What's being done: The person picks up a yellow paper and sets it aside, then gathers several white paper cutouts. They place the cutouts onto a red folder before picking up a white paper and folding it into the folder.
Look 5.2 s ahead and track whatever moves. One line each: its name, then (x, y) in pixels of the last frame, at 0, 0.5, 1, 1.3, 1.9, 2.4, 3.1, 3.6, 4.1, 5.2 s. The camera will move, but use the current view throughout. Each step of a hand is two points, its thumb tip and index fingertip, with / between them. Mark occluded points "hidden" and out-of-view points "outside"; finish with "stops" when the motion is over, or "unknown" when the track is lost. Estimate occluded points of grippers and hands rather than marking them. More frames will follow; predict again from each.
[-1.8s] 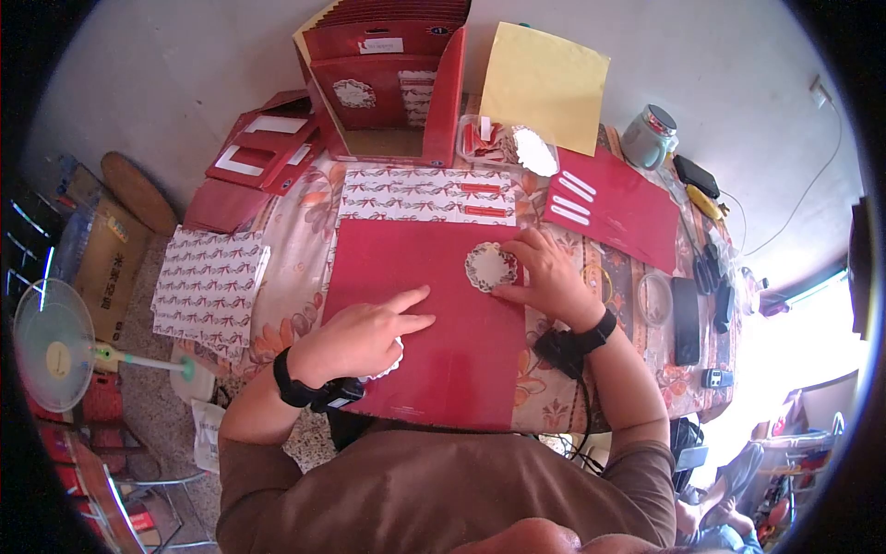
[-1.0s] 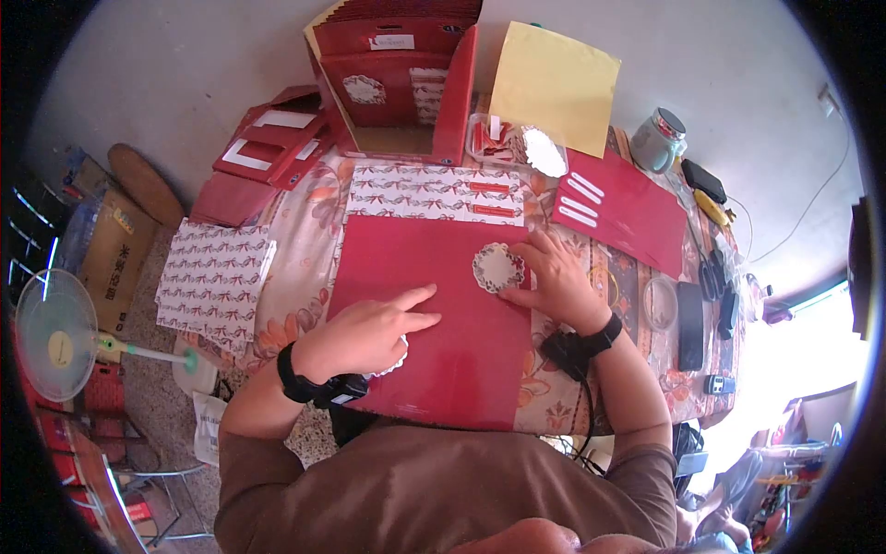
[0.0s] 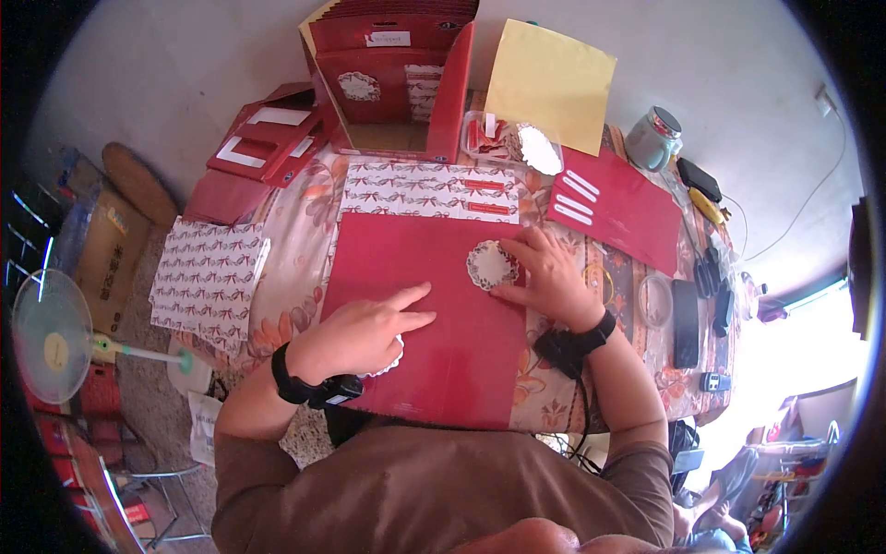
white floral-edged round paper cutout: (392, 360) (394, 370) (394, 370) (394, 370) (395, 369) (394, 368) (394, 370) (394, 370) (394, 369) (461, 269)
left hand: (394, 340)/(428, 318) (398, 353)/(427, 327) (397, 356)/(427, 328) (395, 354)/(428, 329) (397, 354)/(428, 328) (395, 353)/(426, 328) (393, 353)/(426, 329) (396, 353)/(429, 327) (394, 352)/(429, 327) (452, 263)/(471, 224)
right hand: (503, 288)/(506, 241) (502, 290)/(507, 242) (503, 291)/(507, 244) (504, 290)/(507, 245) (504, 289)/(505, 246) (500, 289)/(495, 252) (501, 290)/(496, 253) (506, 279)/(503, 248) (510, 272)/(505, 245) (527, 258)/(526, 241)

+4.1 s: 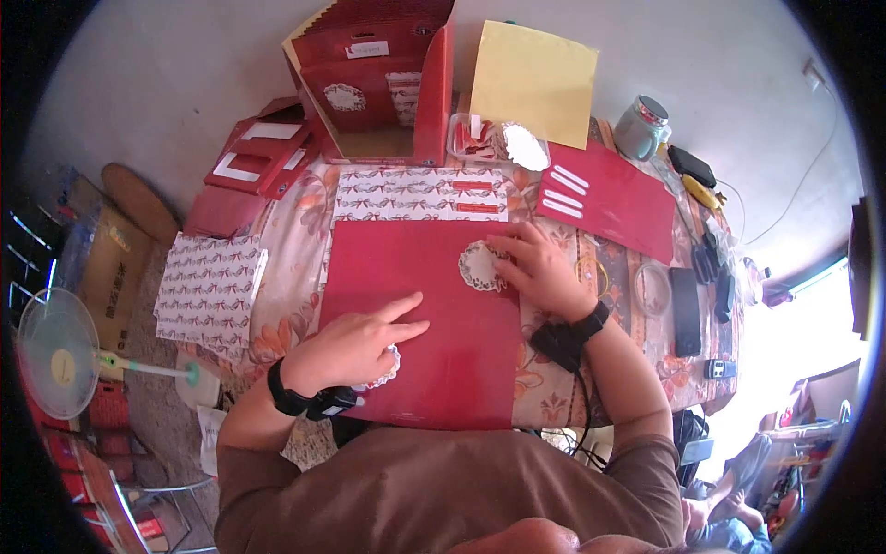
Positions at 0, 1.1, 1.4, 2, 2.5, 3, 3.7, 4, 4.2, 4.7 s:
white floral-edged round paper cutout: (389, 368) (449, 268) (466, 267) (504, 237) (513, 227) stops
red folder sheet with white label strips: (419, 360) (419, 360) (419, 360) (424, 364) (423, 363) (412, 347) (414, 334) stops
left hand: (388, 352)/(422, 327) (439, 262)/(456, 222) (459, 264)/(467, 229) (438, 340)/(434, 287) (430, 343)/(427, 298) (417, 326)/(411, 283) (418, 313)/(412, 268) stops
right hand: (500, 268)/(493, 242) (515, 253)/(513, 236) (505, 267)/(501, 246) (528, 235)/(520, 226) (535, 229)/(528, 220) stops

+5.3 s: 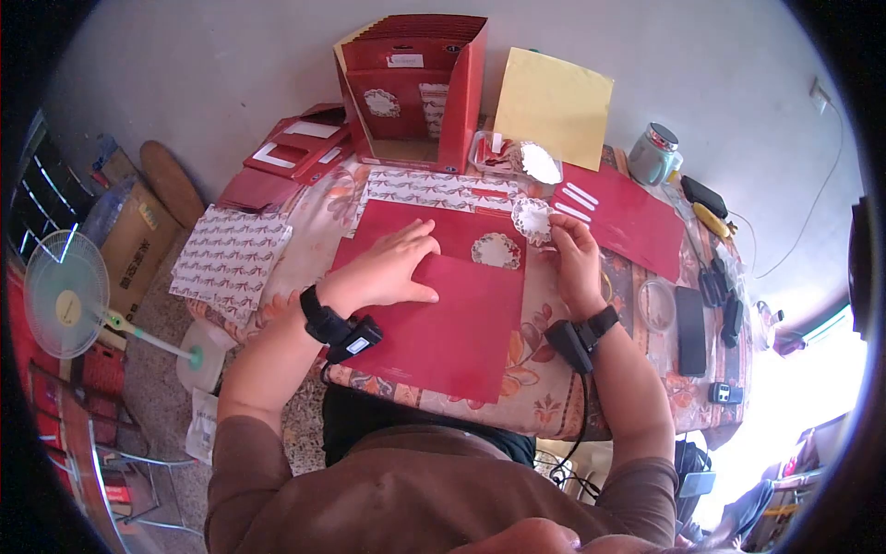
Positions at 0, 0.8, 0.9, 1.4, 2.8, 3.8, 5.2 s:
white floral-edged round paper cutout: (533, 219) (530, 223) (528, 223) (506, 236) (482, 253) (515, 232) (482, 293)
red folder sheet with white label strips: (422, 323) (422, 310) stops
left hand: (429, 297)/(430, 257) (434, 271)/(450, 247) (432, 274)/(447, 251) (450, 269)/(454, 252) (449, 290)/(443, 197) (444, 301)/(454, 270) (441, 298)/(453, 262)
right hand: (554, 227)/(548, 218) (552, 228)/(547, 219) (550, 228)/(545, 221) (529, 240)/(537, 232) (479, 292)/(503, 230) (519, 264)/(533, 217) (497, 323)/(497, 270)

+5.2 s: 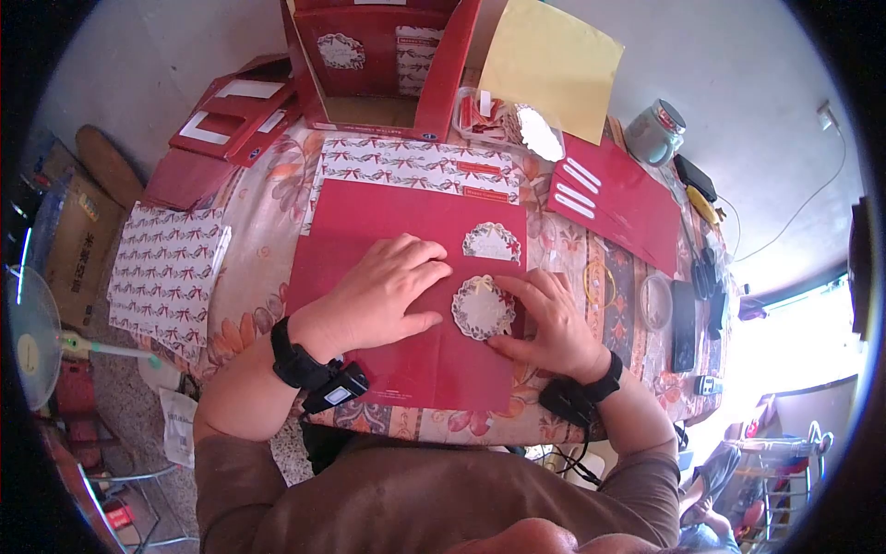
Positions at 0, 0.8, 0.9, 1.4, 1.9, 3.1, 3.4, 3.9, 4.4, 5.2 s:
white floral-edged round paper cutout: (483, 307) (482, 309) (482, 310) (482, 309) (483, 311) (480, 312) (480, 311) (481, 312) (481, 311) (497, 288)
red folder sheet with white label strips: (406, 327) (406, 327) (406, 327) (406, 327) (406, 327) (406, 327) (406, 327) (406, 327) (407, 325) (417, 301)
right hand: (501, 341)/(502, 280) (497, 342)/(505, 282) (497, 343)/(504, 284) (497, 344)/(504, 285) (498, 345)/(503, 285) (492, 330)/(484, 291) (488, 334)/(483, 291) (512, 317)/(509, 285) (497, 341)/(497, 290) (509, 315)/(517, 265)

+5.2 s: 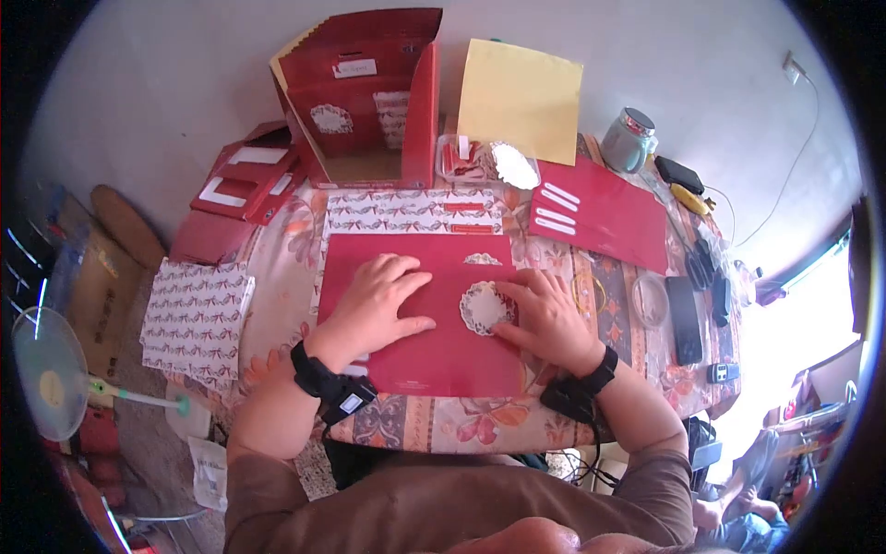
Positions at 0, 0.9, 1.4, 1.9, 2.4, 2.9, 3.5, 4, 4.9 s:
red folder sheet with white label strips: (418, 327) (418, 309) (419, 308) (419, 308) (419, 308) (419, 308) (419, 308) (426, 328) (430, 329)
left hand: (425, 319)/(426, 275) (405, 287)/(388, 237) (380, 270)/(358, 233) (377, 270)/(359, 239) (379, 272)/(361, 236) (377, 271)/(359, 238) (421, 298)/(425, 285) outside outside
right hand: (501, 330)/(502, 286) (490, 347)/(491, 290) unknown

